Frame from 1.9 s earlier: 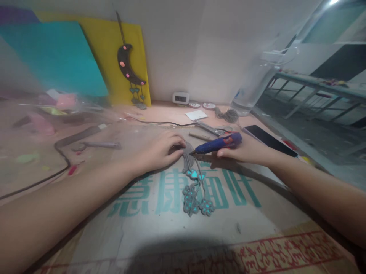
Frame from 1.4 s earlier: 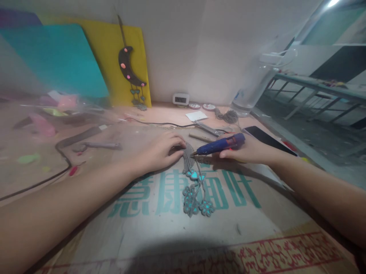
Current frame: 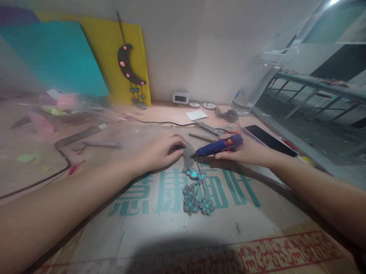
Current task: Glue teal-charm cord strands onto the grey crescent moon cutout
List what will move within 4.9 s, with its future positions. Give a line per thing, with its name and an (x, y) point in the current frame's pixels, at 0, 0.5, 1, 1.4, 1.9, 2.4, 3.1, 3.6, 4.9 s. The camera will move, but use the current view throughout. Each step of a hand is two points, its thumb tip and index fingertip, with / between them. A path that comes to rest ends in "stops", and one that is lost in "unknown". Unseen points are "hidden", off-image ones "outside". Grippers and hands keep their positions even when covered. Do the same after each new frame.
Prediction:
blue hot glue gun: (222, 145) (220, 142) (224, 146) (221, 143) (222, 143) (222, 144) (221, 142) (222, 144) (213, 108)
right hand: (213, 158)/(214, 150) (210, 153)/(217, 149) (214, 160)/(220, 155) (212, 154)/(213, 150) (212, 153)/(216, 149) (212, 156)/(216, 152) (210, 153)/(215, 149) (213, 157)/(215, 150) (222, 108)/(227, 103)

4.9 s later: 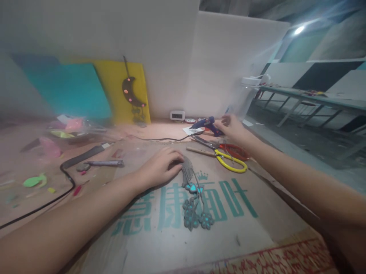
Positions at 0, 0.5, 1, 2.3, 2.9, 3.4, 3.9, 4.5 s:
grey crescent moon with teal-charm strands: (188, 170) (187, 171) (192, 180) (190, 179) (188, 176) stops
left hand: (180, 166)/(184, 163) (183, 161)/(185, 160) (200, 172)/(195, 178) (194, 169)/(194, 172) (187, 164)/(187, 168) (186, 163)/(184, 166) (185, 164)/(185, 168) (189, 164)/(186, 166)
right hand: (214, 123)/(218, 119) (208, 192)/(199, 194) (209, 195)/(200, 199) (212, 192)/(199, 193) (202, 188)/(196, 191) (201, 187)/(195, 192) (201, 191)/(194, 195) (202, 193)/(193, 196)

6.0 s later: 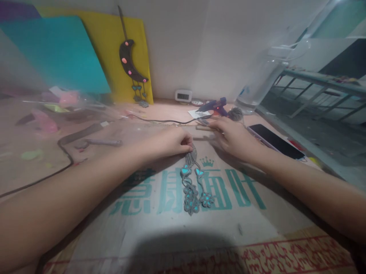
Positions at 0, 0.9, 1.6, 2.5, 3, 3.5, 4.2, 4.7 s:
thin wooden stick: (208, 129) (204, 157) (206, 158) (207, 143) (211, 144) stops
smartphone with lanyard: (275, 142) (275, 142) (275, 142) (275, 142) (260, 139) (248, 137) (252, 153) (250, 147)
right hand: (214, 133)/(206, 131) (212, 157)/(202, 153) (220, 162)/(206, 154) (219, 140)/(211, 128) unknown

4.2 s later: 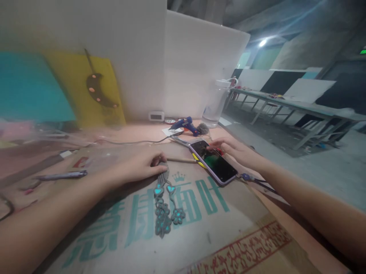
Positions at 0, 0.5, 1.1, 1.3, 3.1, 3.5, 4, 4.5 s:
thin wooden stick: (181, 160) (181, 160) (181, 160) (181, 160) (181, 160) (181, 160) (182, 158) (175, 172)
smartphone with lanyard: (213, 162) (210, 158) (208, 153) (208, 148) (225, 143) stops
left hand: (167, 168)/(165, 165) (168, 167)/(164, 165) (167, 167)/(165, 165) (167, 167)/(164, 165) (160, 158)/(165, 162) (165, 159)/(160, 165) (159, 168)/(164, 166) (160, 168)/(164, 166)
right hand: (219, 145)/(210, 146) (212, 182)/(209, 142) (214, 169)/(214, 137) (213, 167)/(213, 132) (224, 144)/(228, 130) (185, 163)/(181, 154) (189, 158)/(181, 155) (182, 169)/(175, 170)

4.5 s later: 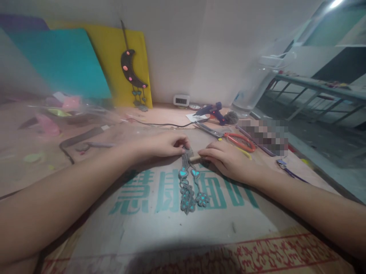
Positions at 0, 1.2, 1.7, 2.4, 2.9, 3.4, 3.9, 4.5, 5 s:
thin wooden stick: (200, 158) (212, 149) (206, 151) (199, 157) (199, 157) (202, 150) stops
left hand: (184, 151)/(187, 151) (190, 145)/(186, 149) (190, 150)/(187, 151) stops
right hand: (207, 156)/(199, 156) (214, 149)/(204, 148) (211, 153)/(199, 146) (206, 157)/(197, 155) (207, 157)/(197, 155) (209, 152)/(200, 148) (208, 153)/(200, 149) stops

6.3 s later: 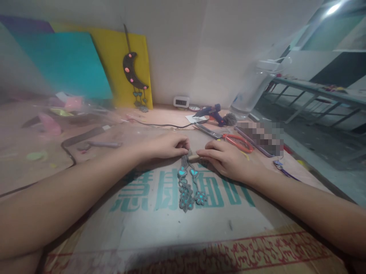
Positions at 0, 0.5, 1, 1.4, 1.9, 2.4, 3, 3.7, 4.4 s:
grey crescent moon with teal-charm strands: (185, 159) (185, 159) (186, 158) (186, 160) (186, 156) (186, 147) (173, 73) (205, 73) (207, 74)
thin wooden stick: (198, 157) (197, 157) (202, 146) (202, 148) (203, 145) (205, 145) (215, 156) stops
left hand: (187, 152)/(186, 152) (188, 152)/(186, 152) (190, 148)/(186, 152) (191, 157)/(186, 153) (185, 145)/(187, 142) (180, 137)/(182, 134) (160, 37)/(170, 23) (194, 136)/(196, 138) (168, 94)/(178, 78)
right hand: (205, 157)/(197, 156) (205, 157)/(196, 156) (210, 150)/(202, 145) (209, 150)/(201, 146) (211, 148)/(201, 144) (209, 146)/(203, 140) (190, 64)/(178, 64) (211, 46)/(206, 82) (224, 27)/(203, 85)

